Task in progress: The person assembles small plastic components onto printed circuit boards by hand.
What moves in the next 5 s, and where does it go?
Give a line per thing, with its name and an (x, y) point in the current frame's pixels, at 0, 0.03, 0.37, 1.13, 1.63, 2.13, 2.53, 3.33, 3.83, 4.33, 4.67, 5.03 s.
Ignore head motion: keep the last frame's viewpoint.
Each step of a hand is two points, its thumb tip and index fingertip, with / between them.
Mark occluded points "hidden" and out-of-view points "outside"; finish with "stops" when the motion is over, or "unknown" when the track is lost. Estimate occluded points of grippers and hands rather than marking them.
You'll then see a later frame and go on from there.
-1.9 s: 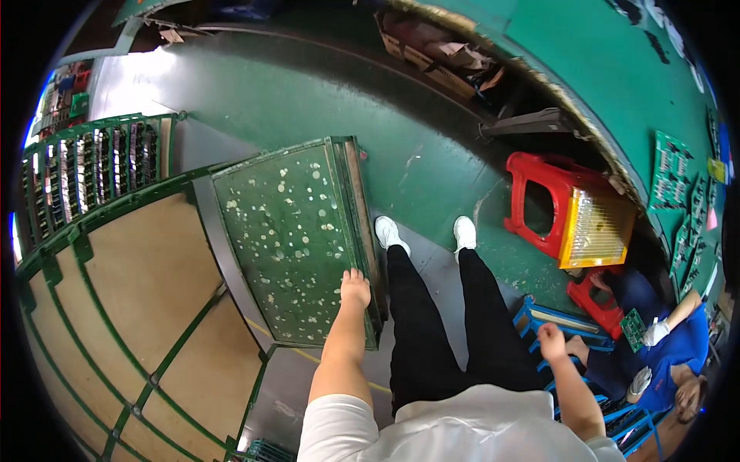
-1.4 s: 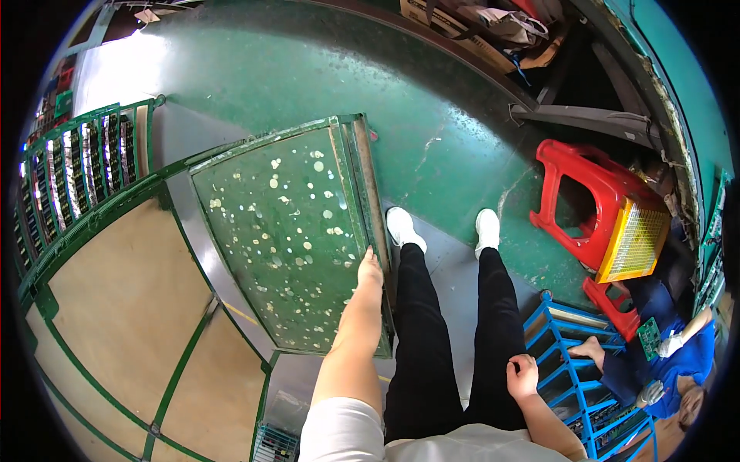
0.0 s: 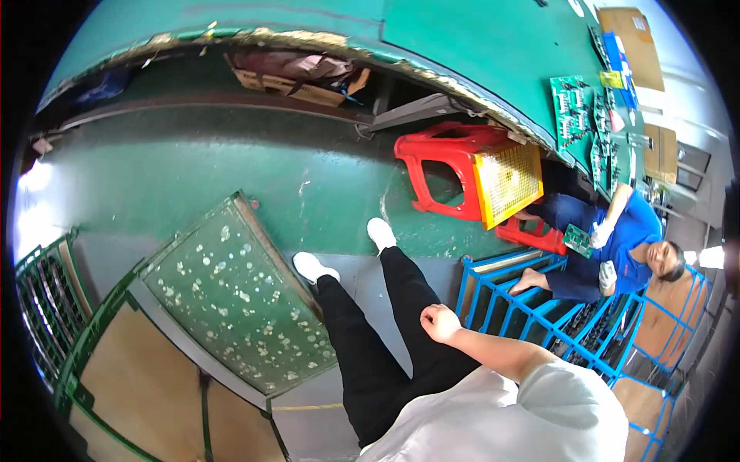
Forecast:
red plastic stool with yellow seat: (476, 176) (476, 176) (476, 176) (476, 176) (477, 189) (422, 224) (423, 239) stops
left hand: outside/(197, 460) outside/(197, 461) (211, 457)/(191, 449) (467, 49)/(455, 16) (447, 42)/(441, 17) (437, 38)/(436, 15) (432, 38)/(431, 14) (417, 31)/(412, 9) (412, 36)/(412, 13) (443, 65)/(442, 33) (468, 79)/(457, 46) (470, 82)/(456, 50)
right hand: (423, 318)/(423, 318) (423, 319)/(423, 318) (422, 318)/(422, 317) (500, 221)/(490, 223) (504, 218)/(487, 208) (426, 274)/(411, 267) (351, 394)/(348, 387) (364, 366)/(357, 357) (392, 356)/(382, 361) (438, 352)/(435, 345) (485, 362)/(479, 361) (539, 324)/(529, 328)

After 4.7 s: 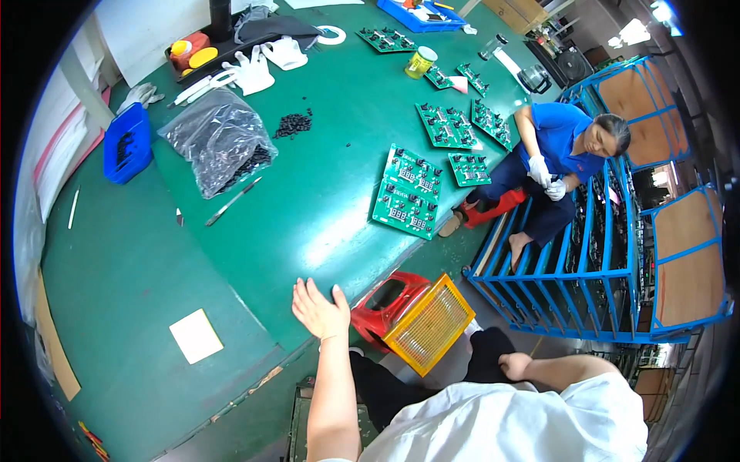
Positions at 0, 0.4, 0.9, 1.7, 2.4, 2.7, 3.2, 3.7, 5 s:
red plastic stool with yellow seat: (416, 321) (416, 321) hidden hidden hidden (353, 313) (362, 300) stops
large green circuit board panel: (408, 192) (408, 192) (408, 192) (408, 192) (408, 192) (408, 192) (408, 192) (406, 193) (302, 265)
left hand: (334, 289)/(308, 280) (337, 282)/(310, 275) (324, 300)/(294, 298) (332, 315)/(299, 311) (325, 303)/(295, 295) (309, 299)/(292, 296) (282, 334)/(279, 329) (370, 193)/(345, 184) (320, 303)/(309, 296)
right hand: (503, 370)/(501, 370) (503, 349)/(502, 351) (431, 266)/(426, 272) (355, 288)/(346, 293) (339, 284)/(322, 284) (362, 309)/(347, 303) (406, 281)/(395, 268) (447, 226)/(447, 224) (363, 205)/(363, 198)

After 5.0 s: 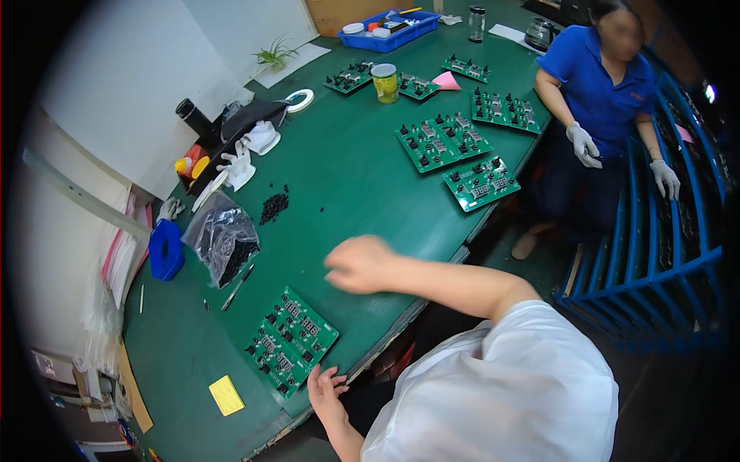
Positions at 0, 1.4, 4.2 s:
left hand: (323, 375)/(319, 366) (373, 330)/(371, 327) outside
right hand: (334, 276)/(340, 266) (477, 177)/(480, 177) unknown

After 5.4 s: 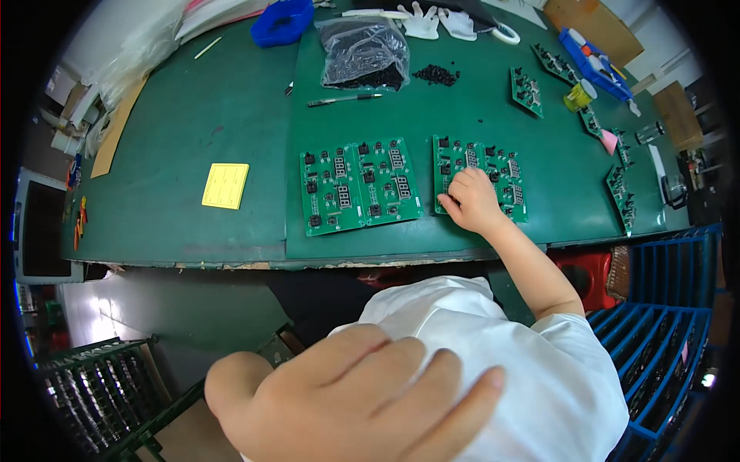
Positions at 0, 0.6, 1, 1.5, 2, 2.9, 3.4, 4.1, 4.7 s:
large green circuit board panel: (481, 179) (466, 183) stops
black pen: (345, 99) (345, 99) (345, 99) (349, 99) (314, 109) (211, 198) (228, 179) (208, 189) (217, 176)
small black and white clip: (289, 88) (289, 88) (289, 88) (289, 88) (289, 88) (274, 94) hidden hidden hidden
left hand: (439, 399)/(488, 378) (525, 425)/(547, 408) (424, 127)/(423, 115) (318, 113)/(320, 110) (299, 146)/(296, 139) (229, 220)/(229, 215) (238, 208)/(238, 204) (230, 216)/(226, 213) (226, 220)/(216, 213)
right hand: (441, 198)/(454, 198) (527, 191)/(531, 194) (531, 183)/(529, 179) (530, 181)/(527, 182) (537, 148)/(535, 143) (291, 91)/(284, 91) (301, 72)/(304, 72) (238, 154)/(218, 155) (238, 209)/(226, 199)

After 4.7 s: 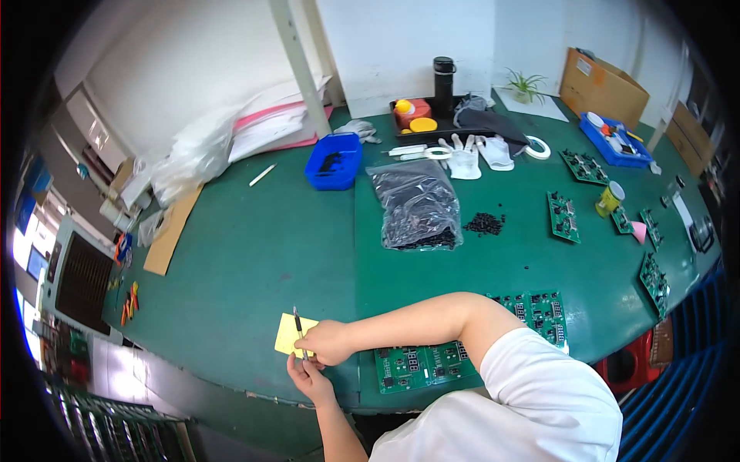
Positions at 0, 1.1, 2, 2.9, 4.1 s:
black pen: (299, 329) hidden (472, 187) stops
yellow sticky note pad: (294, 335) (304, 331) (361, 320) (382, 229) hidden
left hand: (305, 362)/(294, 354) (291, 338)/(280, 338) (333, 314)/(319, 306) (354, 292)/(340, 278) (353, 290)/(340, 277)
right hand: (319, 359)/(307, 348) (461, 189)/(461, 178) (388, 309)/(377, 301) (412, 241)/(404, 229) unknown

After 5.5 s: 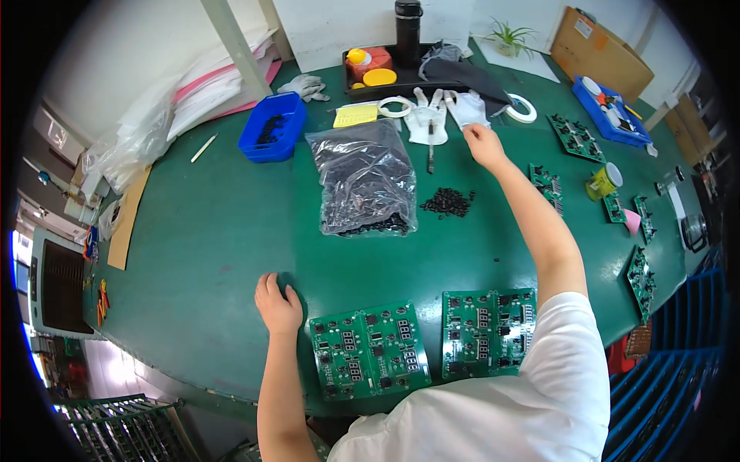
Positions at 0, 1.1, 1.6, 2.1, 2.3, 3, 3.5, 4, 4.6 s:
left hand: (286, 289)/(273, 275) (281, 280)/(268, 271) (292, 294)/(285, 286) (377, 271)/(377, 267) (434, 230)/(428, 221) (443, 251)/(441, 247) (455, 292)/(455, 289) (460, 301)/(458, 298) (455, 286)/(446, 285)
right hand: (462, 131)/(462, 133) (504, 237)/(501, 237) (487, 286)/(485, 285) (489, 288)/(491, 289) (489, 283)/(490, 281) (475, 297)/(471, 294) (469, 300)/(468, 298) (528, 283)/(531, 276) (473, 194)/(478, 195)

